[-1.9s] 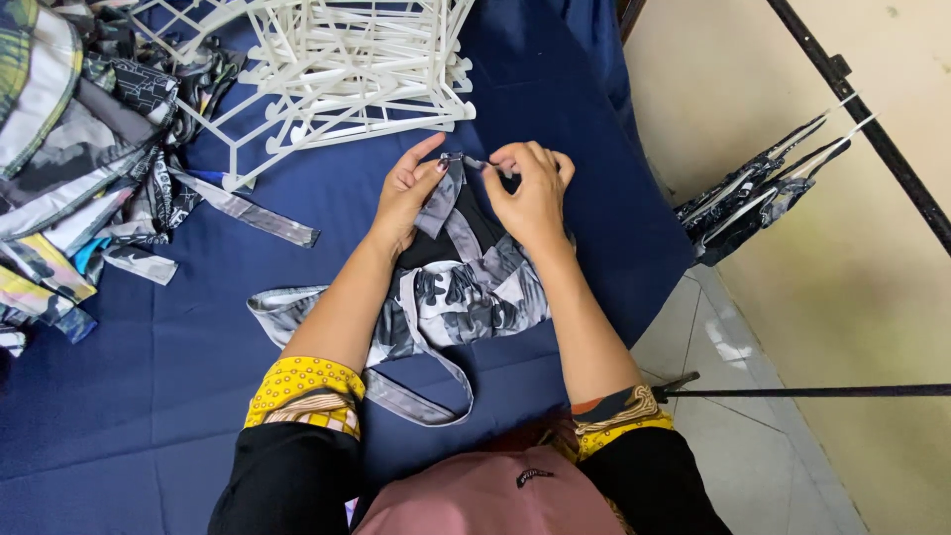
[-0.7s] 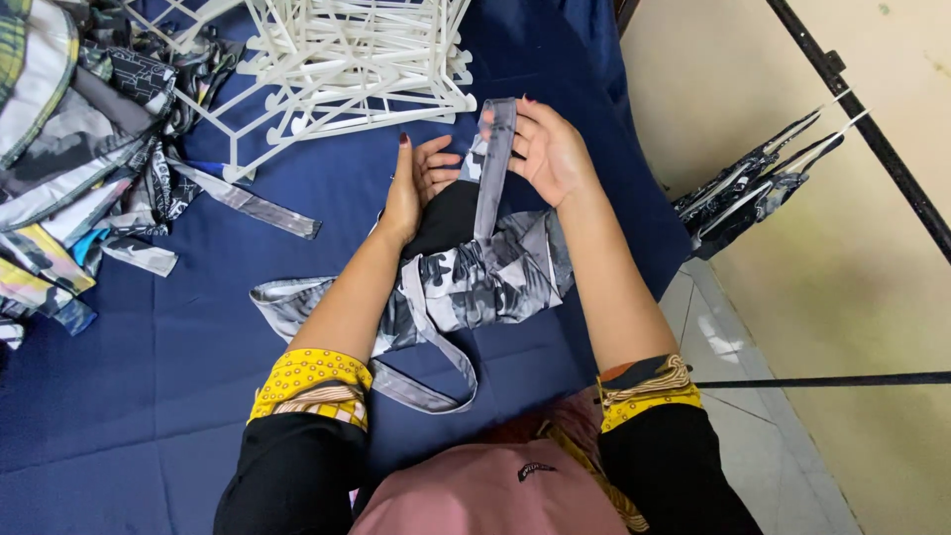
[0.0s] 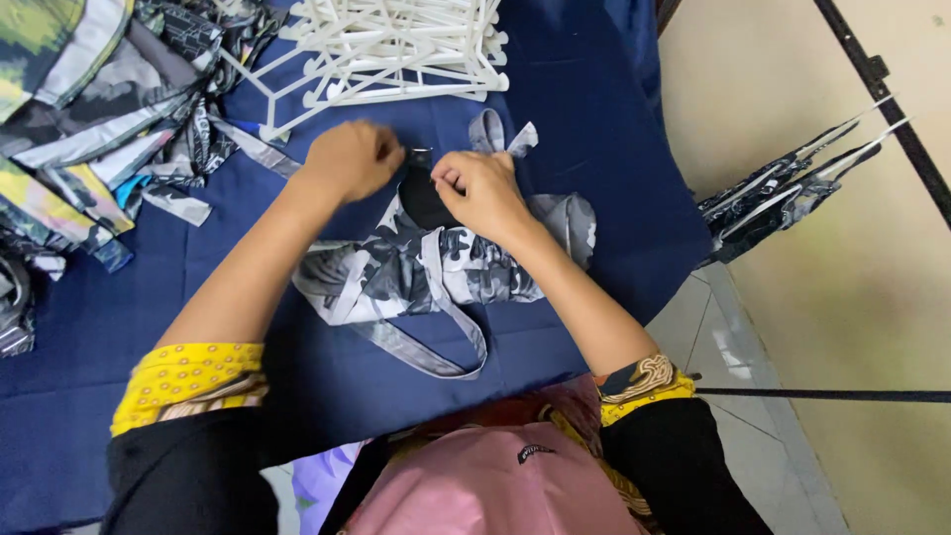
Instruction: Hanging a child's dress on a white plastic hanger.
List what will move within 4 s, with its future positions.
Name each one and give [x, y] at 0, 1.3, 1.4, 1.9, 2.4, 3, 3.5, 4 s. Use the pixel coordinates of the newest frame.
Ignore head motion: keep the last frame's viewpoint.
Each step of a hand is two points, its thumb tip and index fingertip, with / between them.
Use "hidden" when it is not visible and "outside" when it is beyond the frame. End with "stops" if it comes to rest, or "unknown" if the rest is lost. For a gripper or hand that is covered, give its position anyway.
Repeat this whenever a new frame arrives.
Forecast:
grey camouflage child's dress: [446, 267] [439, 271] [439, 274] [444, 283] stops
left hand: [401, 156]/[394, 158] [412, 228]/[426, 216] [419, 239]/[429, 224] [431, 274]/[431, 258] [440, 175]/[457, 158] [412, 174]/[418, 178] [405, 173]/[402, 168] [409, 161]/[407, 146]
right hand: [441, 187]/[438, 181] [448, 240]/[429, 195] [439, 238]/[423, 199] [485, 85]/[482, 98] [432, 184]/[435, 164] [452, 137]/[446, 128] [445, 161]/[440, 159] [440, 182]/[433, 179]

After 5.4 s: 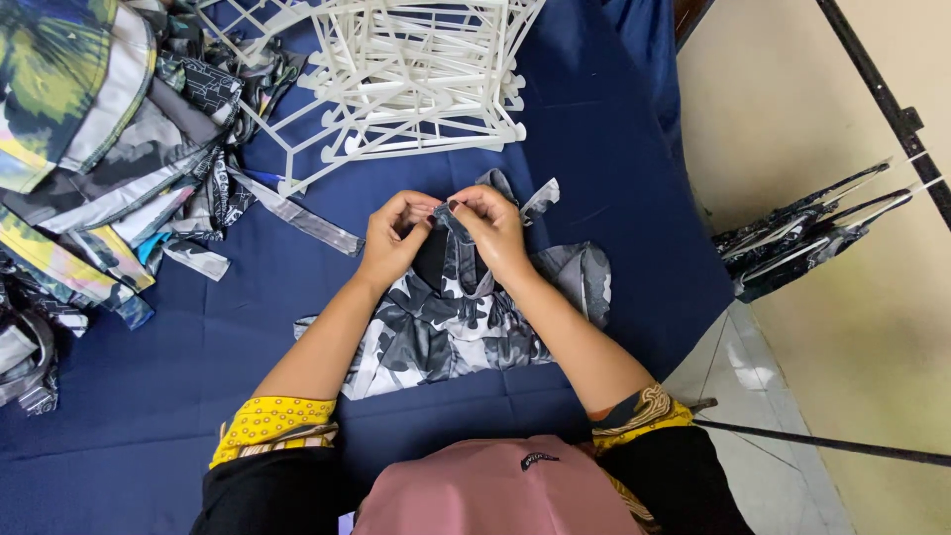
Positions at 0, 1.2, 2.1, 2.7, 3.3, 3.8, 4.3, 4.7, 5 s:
left hand: [433, 221]/[438, 202] [416, 195]/[412, 188] [457, 246]/[448, 225] [441, 220]/[437, 203] [434, 217]/[429, 201] [435, 220]/[429, 209] [432, 218]/[426, 209] [437, 222]/[429, 213] [439, 224]/[431, 215]
right hand: [452, 206]/[450, 199] [442, 227]/[445, 192] [494, 179]/[488, 178] [478, 185]/[471, 192] [462, 195]/[469, 177] [436, 227]/[442, 200] [458, 213]/[445, 200] [455, 210]/[445, 204] [456, 213]/[446, 209]

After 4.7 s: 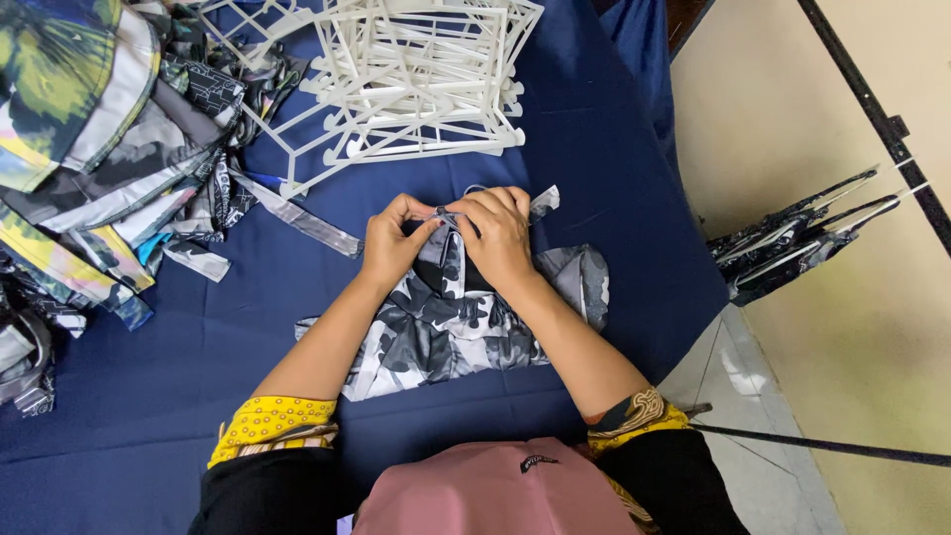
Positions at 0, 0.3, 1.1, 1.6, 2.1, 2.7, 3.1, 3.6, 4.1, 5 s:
left hand: [438, 225]/[431, 217] [440, 227]/[433, 218] [437, 226]/[432, 214] [437, 224]/[433, 212] [436, 223]/[434, 210] [435, 220]/[436, 210] [437, 219]/[440, 210] [436, 219]/[439, 207] [437, 220]/[440, 199] [429, 220]/[440, 197]
right hand: [457, 214]/[447, 207] [457, 216]/[448, 212] [450, 215]/[443, 206] [447, 216]/[442, 213] [449, 215]/[446, 213] [451, 218]/[446, 210] [451, 223]/[446, 208] [457, 219]/[449, 213] [465, 211]/[461, 206] [497, 184]/[504, 165]

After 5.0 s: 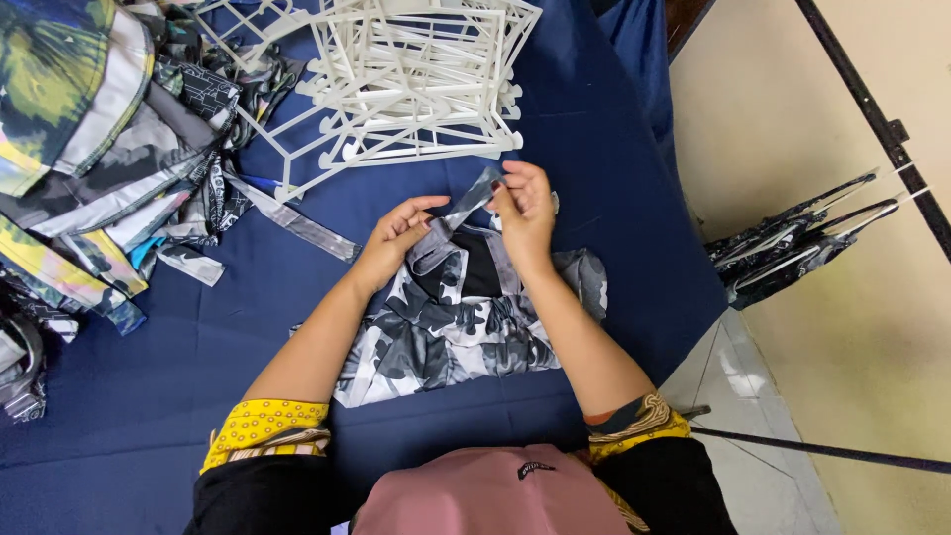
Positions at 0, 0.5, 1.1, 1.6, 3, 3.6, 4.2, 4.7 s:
grey camouflage child's dress: [450, 327] [452, 328] [453, 327] [445, 315] [448, 300] [446, 305] [453, 268] [502, 254]
left hand: [428, 222]/[439, 200] [425, 220]/[438, 198] [430, 220]/[436, 196] [417, 221]/[386, 216] [399, 245]/[394, 230] [420, 251]/[403, 253] [409, 255]/[420, 234] [380, 194]/[386, 183]
right hand: [496, 186]/[504, 167] [542, 174]/[556, 162] [539, 170]/[552, 154] [471, 231]/[484, 219] [490, 137]/[498, 124] [439, 260]/[464, 261] [470, 226]/[469, 190] [598, 157]/[582, 138]

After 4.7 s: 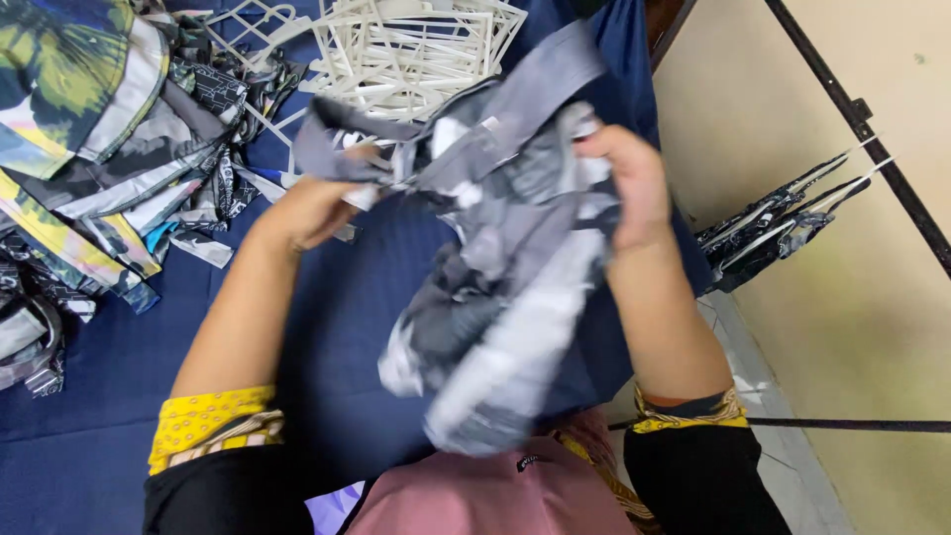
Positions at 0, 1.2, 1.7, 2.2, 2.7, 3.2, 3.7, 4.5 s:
grey camouflage child's dress: [498, 245] [463, 311] [460, 316] [460, 324] stops
white plastic hanger: [297, 77] [297, 77] [297, 77] [297, 77] [302, 76] [300, 72] [295, 45] [292, 37]
left hand: [376, 186]/[383, 176] [372, 249]/[363, 231] [393, 235]/[385, 228] [367, 167]/[356, 123] [354, 154]/[365, 137] [354, 149]/[361, 132] [325, 108]/[331, 92] [305, 78]/[315, 63]
right hand: [591, 148]/[575, 130] [529, 220]/[529, 189] [517, 229]/[512, 208] [494, 197]/[494, 193] [492, 195]/[490, 192] [487, 198]/[485, 195] stops

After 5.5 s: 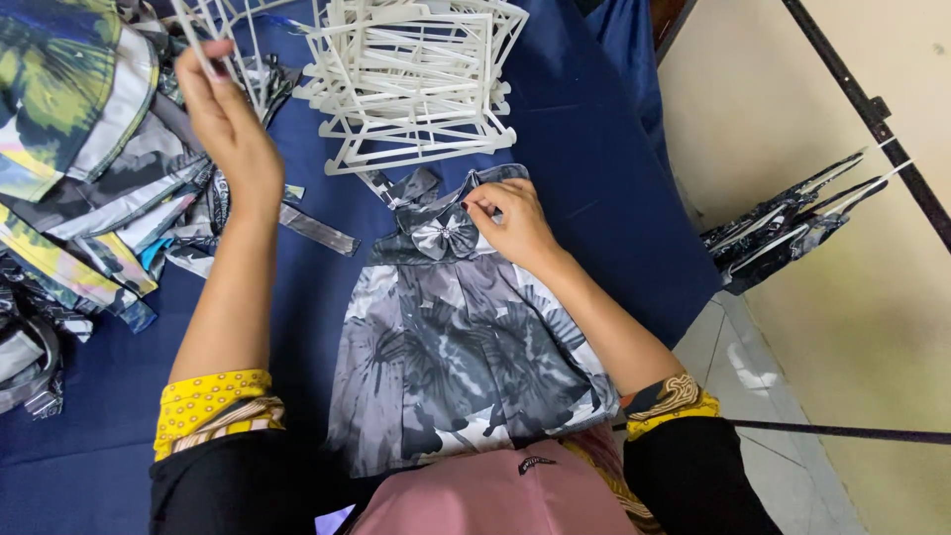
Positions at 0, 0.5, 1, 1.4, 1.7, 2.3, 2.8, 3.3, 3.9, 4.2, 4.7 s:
white plastic hanger: [230, 37] [363, 74] [422, 120] [426, 133] [437, 135] [561, 79] [570, 94] [619, 69] [553, 73] [595, 87] [591, 90]
left hand: [217, 75]/[223, 43] [339, 150]/[344, 138] [417, 200]/[420, 172] [405, 128]/[400, 80] [393, 104]/[368, 66] [388, 138]/[378, 105] [408, 220]/[404, 209] [385, 179]/[387, 149] [412, 225]/[402, 219] [401, 192]/[399, 207] [397, 194]/[372, 151]
right hand: [472, 209]/[470, 208] [489, 170]/[472, 166] [514, 163]/[512, 141] [507, 176]/[503, 154] [517, 179]/[513, 156] [616, 140]/[620, 117] [634, 144]/[635, 133] [631, 149]/[631, 137] [532, 170]/[545, 159] [544, 168]/[559, 160] [537, 171]/[535, 154]

